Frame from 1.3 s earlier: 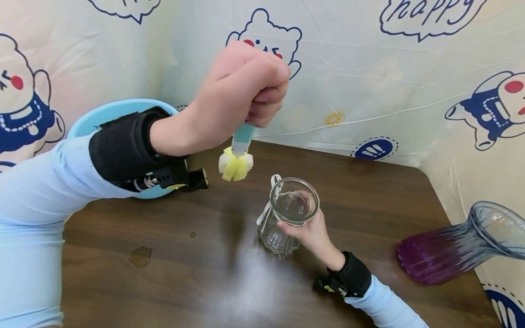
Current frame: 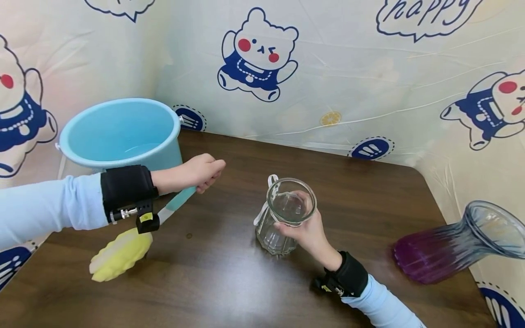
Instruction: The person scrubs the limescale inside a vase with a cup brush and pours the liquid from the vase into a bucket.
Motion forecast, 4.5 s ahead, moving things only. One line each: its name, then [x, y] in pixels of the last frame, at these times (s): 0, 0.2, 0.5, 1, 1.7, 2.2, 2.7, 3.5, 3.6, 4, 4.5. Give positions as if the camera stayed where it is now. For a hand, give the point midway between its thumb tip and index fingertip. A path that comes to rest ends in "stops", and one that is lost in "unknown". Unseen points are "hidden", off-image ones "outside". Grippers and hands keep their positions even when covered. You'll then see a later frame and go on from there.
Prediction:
yellow sponge cup brush with teal handle: [156, 221] [160, 226] [161, 232] [170, 231] stops
left hand: [207, 173] [206, 179] [213, 181] [217, 187] [211, 187] [219, 171] [205, 137] [132, 92] [123, 89] [78, 89] [54, 119]

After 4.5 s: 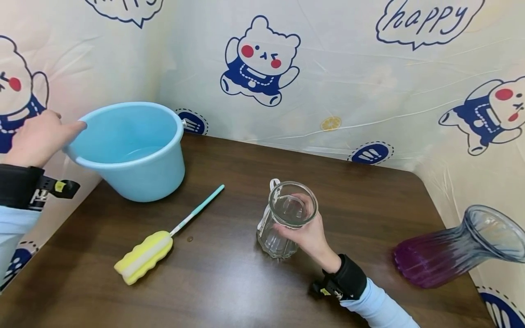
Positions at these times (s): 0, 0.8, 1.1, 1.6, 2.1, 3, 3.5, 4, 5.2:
clear glass vase with white ribbon: [285, 222] [281, 209] [280, 178] [266, 136] [231, 95] [189, 84] [179, 85] [174, 82] [213, 105]
left hand: [60, 121] [65, 138] stops
right hand: [276, 212] [273, 193] [271, 161] [247, 120] [206, 84] [140, 87] [135, 96] [135, 100] [182, 92]

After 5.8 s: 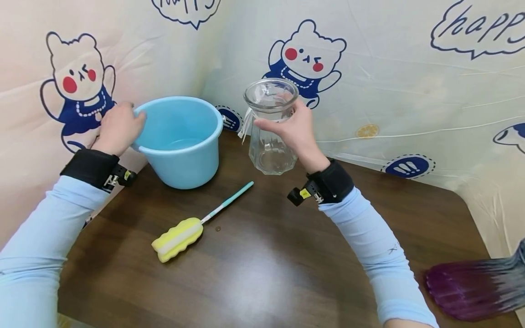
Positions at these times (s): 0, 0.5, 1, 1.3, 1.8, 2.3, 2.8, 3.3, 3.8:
clear glass vase with white ribbon: [272, 128] [276, 145] [291, 154] [309, 156] [346, 162] [380, 168] [412, 173] [431, 178] hidden
left hand: [134, 110] [246, 132] [284, 139] [305, 143] [339, 151] [374, 157] [404, 162] [419, 167] unknown
right hand: [258, 106] [266, 123] [284, 132] [302, 135] [342, 142] [378, 150] [411, 155] [432, 160] unknown

